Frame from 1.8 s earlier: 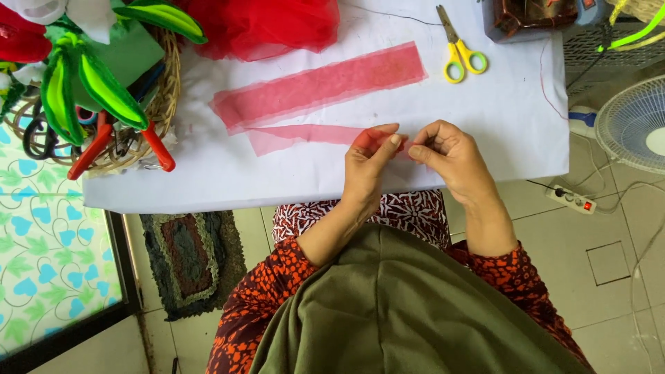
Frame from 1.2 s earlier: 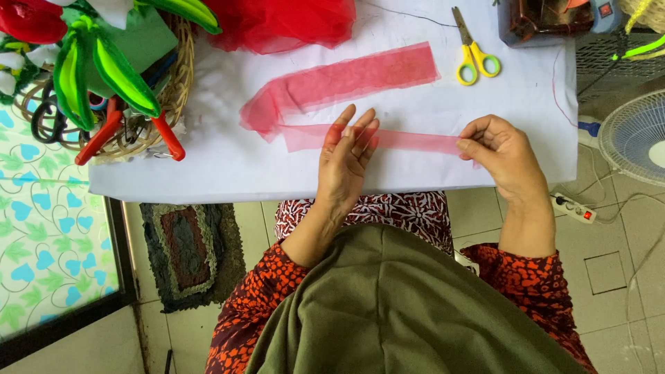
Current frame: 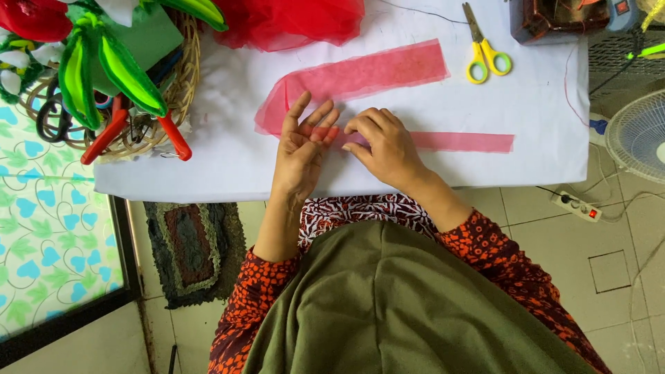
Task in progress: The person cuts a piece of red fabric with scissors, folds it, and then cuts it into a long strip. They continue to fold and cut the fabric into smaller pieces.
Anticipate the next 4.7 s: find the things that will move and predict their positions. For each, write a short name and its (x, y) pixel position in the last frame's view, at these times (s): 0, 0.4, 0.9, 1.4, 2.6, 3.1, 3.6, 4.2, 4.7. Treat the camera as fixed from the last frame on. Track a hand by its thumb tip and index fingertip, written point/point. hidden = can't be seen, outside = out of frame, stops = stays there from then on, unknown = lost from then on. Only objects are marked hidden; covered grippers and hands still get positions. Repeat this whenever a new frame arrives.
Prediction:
narrow red tulle strip: (416, 140) (414, 139) (417, 139) (398, 154) (380, 150) (384, 150) (399, 148) stops
left hand: (324, 143)/(304, 93) (319, 140)/(310, 89) (292, 109)/(294, 78) (335, 139)/(338, 125) (304, 122)/(296, 109) (305, 122)/(294, 107) (321, 120)/(311, 106) (309, 117)/(309, 100) (322, 115)/(326, 110)
right hand: (347, 144)/(347, 131) (343, 137)/(339, 119) (347, 133)/(343, 129) (352, 135)/(343, 126) (361, 139)/(354, 135) (361, 137)/(356, 126) (335, 134)/(337, 116) (333, 111)/(330, 107) (335, 105)/(339, 99)

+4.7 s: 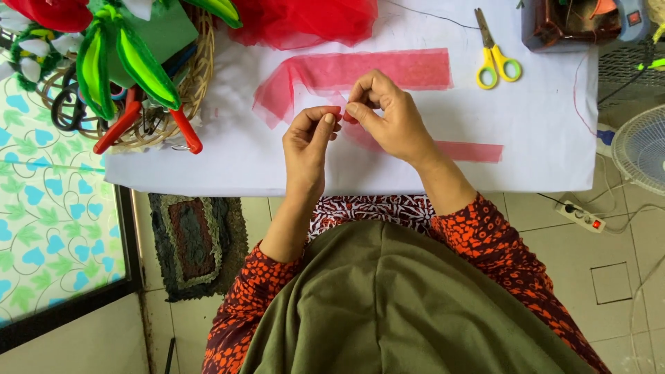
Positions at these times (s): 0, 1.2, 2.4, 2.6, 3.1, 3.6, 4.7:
narrow red tulle strip: (405, 149) (426, 150) (418, 149) (418, 148) (416, 147) (381, 147) (394, 150)
left hand: (332, 114)/(336, 109) (334, 116)/(339, 113) (330, 117)/(329, 107) (326, 117)/(328, 110) (325, 112)/(324, 112) (310, 109)/(309, 110) (283, 83)/(268, 70)
right hand: (346, 105)/(350, 98) (350, 102)/(349, 101) (339, 103)/(336, 106) (338, 102)/(336, 105) (336, 103)/(333, 103) (349, 124)/(346, 122) (351, 126)/(350, 130)

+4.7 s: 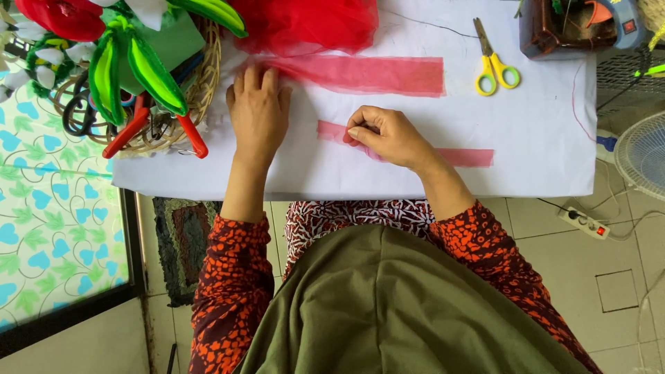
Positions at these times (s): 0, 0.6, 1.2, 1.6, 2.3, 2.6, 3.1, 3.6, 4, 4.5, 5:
narrow red tulle strip: (395, 156) (431, 157) (369, 150) (364, 150) (357, 150) (385, 153) (359, 150) (375, 152) (382, 153) (379, 153) (349, 153)
left hand: (286, 90)/(272, 78) (312, 131)/(333, 121) (277, 132)/(274, 123) (262, 141)/(240, 129) (267, 143)/(252, 136) (266, 136)/(254, 137) (258, 135)/(252, 136) (276, 143)/(256, 125) (274, 129)/(253, 115) (272, 127)/(242, 111) (262, 135)/(233, 119)
right hand: (352, 132)/(351, 136) (340, 141)/(336, 139) (441, 139)/(443, 128) (440, 165)/(447, 150) (416, 148)/(421, 136) (318, 144)/(317, 133) (286, 134)/(289, 132) (292, 126)/(292, 126) (291, 129)/(291, 129) (276, 122)/(276, 120) (303, 114)/(299, 103)

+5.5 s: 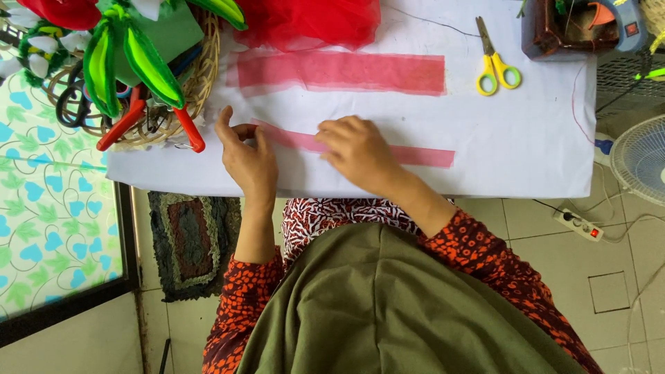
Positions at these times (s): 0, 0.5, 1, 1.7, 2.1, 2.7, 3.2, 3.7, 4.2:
narrow red tulle strip: (327, 144) (358, 150) (387, 153) (354, 148) stops
yellow-handled scissors: (492, 59) (492, 59) (492, 59) (492, 59) (492, 59) (492, 59) (495, 61) (516, 106) (497, 164)
left hand: (257, 130)/(229, 110) (256, 132)/(233, 111) (258, 131)/(235, 110) (358, 187)/(345, 162) (437, 196)/(445, 195) (438, 161)/(437, 172) (436, 156)/(443, 158) (442, 159)/(447, 158) (446, 160)/(451, 158)
right hand: (321, 153)/(316, 137) (287, 174)/(282, 138) (313, 156)/(300, 126) (441, 162)/(451, 153) (443, 161)/(448, 156) (446, 164)/(453, 141) (501, 86)/(514, 75) (519, 125)/(519, 106) (508, 184)/(498, 162)

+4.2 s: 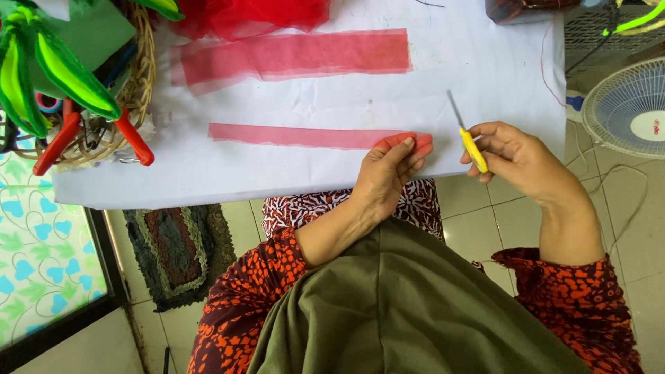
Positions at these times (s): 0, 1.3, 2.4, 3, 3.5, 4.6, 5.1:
yellow-handled scissors: (467, 137) (468, 155) (482, 159) (471, 157) (468, 157) (464, 154) (456, 151)
left hand: (413, 140)/(418, 137) (416, 147)/(421, 141) (417, 148)/(421, 142) (419, 148)/(423, 144) stops
right hand: (479, 157)/(466, 136) (481, 179)/(478, 142) (501, 185)/(496, 150) (488, 182)/(485, 146) (485, 181)/(483, 153) (483, 176)/(480, 154) (474, 175)/(469, 147)

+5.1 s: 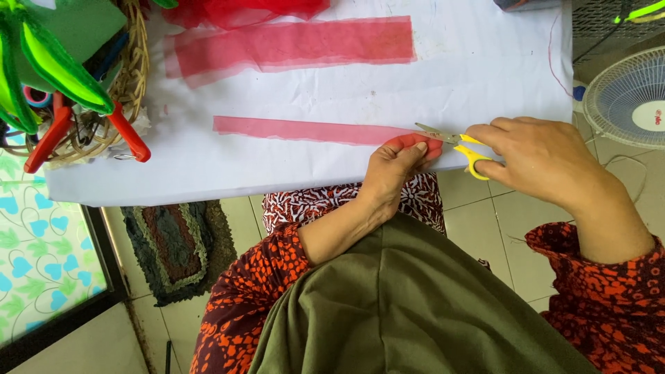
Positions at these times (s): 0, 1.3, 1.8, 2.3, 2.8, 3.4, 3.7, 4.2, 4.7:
yellow-handled scissors: (460, 144) (433, 138) (431, 138) (435, 148) (441, 153) (441, 152) (437, 147) (455, 139) (445, 142)
left hand: (425, 145)/(428, 142) (427, 151)/(432, 147) (412, 150)/(432, 164) (375, 169)/(382, 161) (368, 159)/(378, 142) (375, 146)/(369, 123) (383, 137)/(372, 112) stops
right hand: (479, 169)/(474, 140) (452, 157)/(455, 139) (451, 157)/(450, 137) (456, 168)/(448, 143) (462, 174)/(451, 150) (462, 173)/(448, 144) (456, 169)/(446, 137) (473, 164)/(466, 131) (463, 161)/(453, 132)

